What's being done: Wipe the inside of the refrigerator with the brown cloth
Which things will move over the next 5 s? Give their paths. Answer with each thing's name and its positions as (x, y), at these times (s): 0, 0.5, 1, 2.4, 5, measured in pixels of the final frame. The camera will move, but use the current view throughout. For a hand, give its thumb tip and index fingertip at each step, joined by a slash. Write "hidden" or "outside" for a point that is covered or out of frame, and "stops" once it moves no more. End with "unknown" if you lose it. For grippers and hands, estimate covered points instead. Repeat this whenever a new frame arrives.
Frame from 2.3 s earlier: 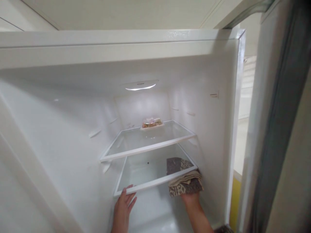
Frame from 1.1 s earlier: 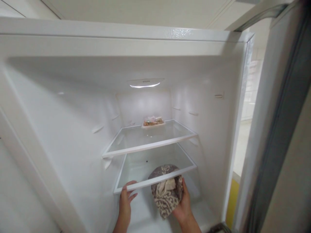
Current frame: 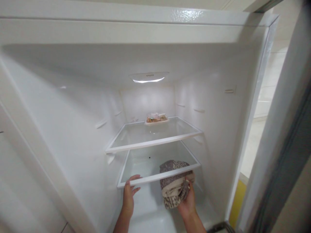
brown patterned cloth: (175, 183) (174, 176) (175, 176) (142, 174) hidden
right hand: (183, 178)/(179, 175) (185, 172)/(180, 171) (186, 172)/(179, 169) (151, 169)/(143, 168) unknown

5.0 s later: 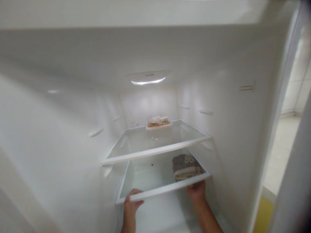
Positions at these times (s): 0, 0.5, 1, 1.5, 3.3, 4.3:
brown patterned cloth: hidden (194, 188) (166, 161) (138, 177) hidden (172, 185)
left hand: (130, 193)/(139, 195) (131, 192)/(139, 194) (130, 194)/(140, 197) (127, 192)/(136, 196) (127, 196)/(132, 199) (137, 201)/(145, 202)

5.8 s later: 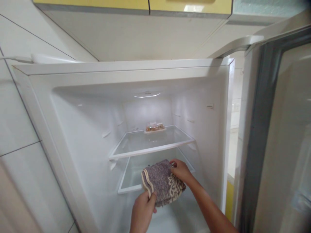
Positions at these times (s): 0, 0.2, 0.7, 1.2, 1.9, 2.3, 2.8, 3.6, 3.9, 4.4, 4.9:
brown patterned cloth: (163, 183) (162, 184) (159, 180) (159, 175) (159, 175) (159, 175) (151, 180) (149, 179) (131, 177) (137, 156) (162, 153)
left hand: (160, 192)/(158, 200) (156, 194)/(155, 195) (148, 190)/(148, 190) (180, 182)/(167, 165) unknown
right hand: (172, 170)/(169, 165) (170, 171)/(165, 163) (165, 167)/(161, 158) (182, 162)/(179, 157) (190, 187)/(185, 172) (191, 189)/(185, 173) (190, 188)/(184, 172) (192, 189)/(184, 172) (190, 188)/(184, 172) stops

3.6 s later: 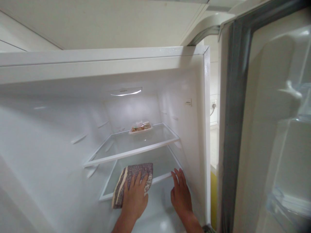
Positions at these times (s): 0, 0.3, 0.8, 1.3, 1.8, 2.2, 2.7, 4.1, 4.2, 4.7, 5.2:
brown patterned cloth: (133, 183) (115, 183) (123, 158) (151, 153) (151, 153) (120, 168) (149, 171) (160, 157) (156, 165) (140, 161) (137, 155)
left hand: (140, 193)/(145, 175) (126, 184)/(128, 172) (132, 159)/(133, 155) (161, 154)/(158, 149) (161, 157)/(159, 149) (129, 171)/(128, 162) (163, 182)/(161, 166) (173, 160)/(168, 152) (171, 172)/(167, 160) (151, 161)/(149, 154) (147, 160)/(146, 152)

